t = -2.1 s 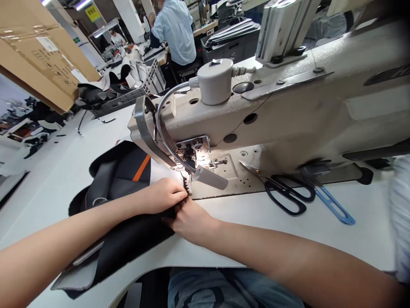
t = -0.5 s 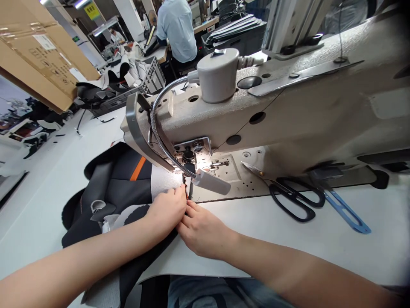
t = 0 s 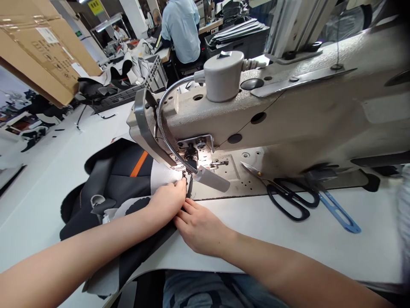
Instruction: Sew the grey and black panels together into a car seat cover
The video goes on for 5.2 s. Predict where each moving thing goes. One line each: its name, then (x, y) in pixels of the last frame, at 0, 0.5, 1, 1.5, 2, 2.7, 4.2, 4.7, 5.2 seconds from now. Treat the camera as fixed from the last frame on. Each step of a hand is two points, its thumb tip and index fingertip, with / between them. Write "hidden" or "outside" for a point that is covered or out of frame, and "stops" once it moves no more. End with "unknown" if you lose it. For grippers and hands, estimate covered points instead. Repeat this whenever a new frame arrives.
black and grey car seat cover with orange stripe: (122, 193) (123, 193) (121, 192) (120, 195) (119, 198) (121, 199) (76, 228) (108, 224) (113, 208)
left hand: (175, 192)/(180, 190) (182, 192)/(187, 191) (188, 190)/(185, 187) (188, 190)/(189, 185) (176, 195)/(182, 190) (174, 202)/(186, 191) (163, 246)/(170, 235) (161, 253)/(165, 251) (167, 212)/(172, 210)
right hand: (182, 228)/(177, 221) (181, 229)/(177, 217) (181, 219)/(178, 220) (189, 222)/(188, 223) (185, 217)/(182, 219) (187, 218)/(180, 215) unknown

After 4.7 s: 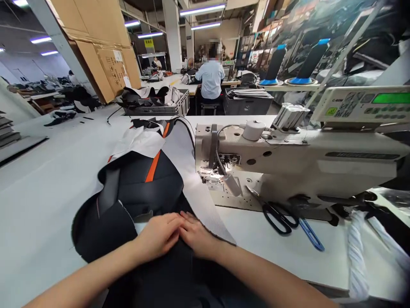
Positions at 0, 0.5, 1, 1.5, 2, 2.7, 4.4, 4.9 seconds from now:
black and grey car seat cover with orange stripe: (141, 198) (151, 187) (155, 187) (154, 187) (156, 181) (162, 171) (157, 165) (156, 169)
left hand: (181, 230)/(183, 231) (187, 203)/(189, 204) (196, 212)/(202, 211) (190, 216)/(204, 210) (192, 203)/(203, 198) (199, 191)/(203, 192) (202, 175)/(202, 176) (200, 185)/(198, 191)

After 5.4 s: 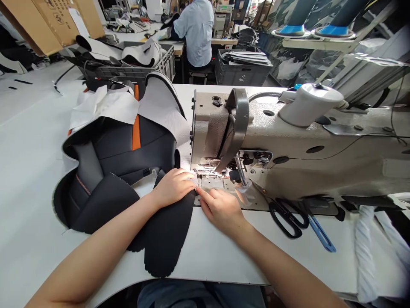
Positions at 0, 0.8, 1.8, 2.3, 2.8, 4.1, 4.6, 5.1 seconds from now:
black and grey car seat cover with orange stripe: (128, 164) (128, 166) (126, 158) (127, 153) (133, 145) (122, 160) (82, 193) (41, 247)
left hand: (194, 186)/(193, 188) (192, 186)/(194, 191) (193, 170)/(195, 173) (192, 170)/(190, 175) (191, 169)/(187, 173) (179, 160)/(171, 142) (120, 199)/(122, 179) (140, 186)/(125, 200)
right hand: (203, 198)/(198, 189) (204, 200)/(198, 193) (205, 198)/(200, 190) (321, 267)/(281, 241) outside (194, 213)/(184, 212) (196, 217)/(188, 217) (199, 217)/(189, 218)

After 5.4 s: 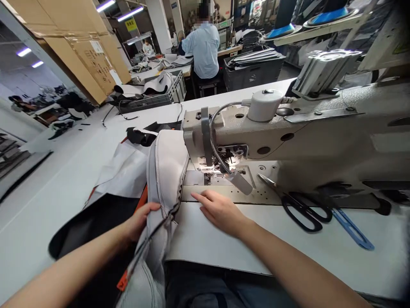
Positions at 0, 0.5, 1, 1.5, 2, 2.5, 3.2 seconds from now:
black and grey car seat cover with orange stripe: (135, 210) (148, 210) (145, 212) (132, 217) (134, 222) stops
left hand: (159, 206)/(165, 221) (180, 237)/(174, 248) (178, 197)/(174, 208) (172, 184)/(165, 203) (173, 192)/(166, 203) (178, 191)/(170, 201) (170, 195)/(183, 190)
right hand: (205, 204)/(193, 195) (196, 205)/(192, 200) (201, 198)/(196, 195) (177, 204)/(172, 197) (175, 221)/(165, 215) (186, 196)/(180, 196) (185, 218)/(179, 208)

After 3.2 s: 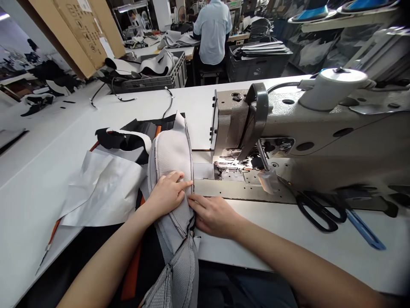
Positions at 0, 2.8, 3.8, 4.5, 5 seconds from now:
black and grey car seat cover with orange stripe: (138, 218) (185, 162) (206, 235) (191, 216) (188, 193)
long white fabric strip: hidden hidden outside (254, 245) (239, 228)
left hand: (179, 188)/(192, 183) (202, 164)/(208, 164) outside (232, 203)/(232, 187) (229, 197)/(216, 191)

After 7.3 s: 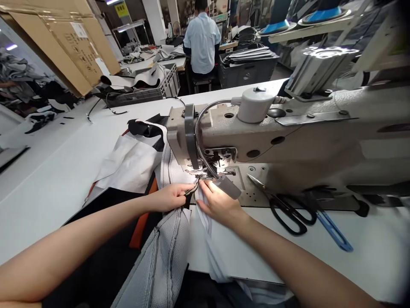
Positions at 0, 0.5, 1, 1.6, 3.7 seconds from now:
black and grey car seat cover with orange stripe: (141, 218) (150, 209) (147, 210) (140, 212) (127, 201)
left hand: (187, 203)/(199, 195) (191, 197)/(206, 190) (190, 196)/(197, 197) (190, 194)/(195, 188) (189, 188)/(191, 194)
right hand: (200, 199)/(201, 181) (198, 200)/(199, 185) (194, 205)/(198, 184) (197, 212)/(201, 185) unknown

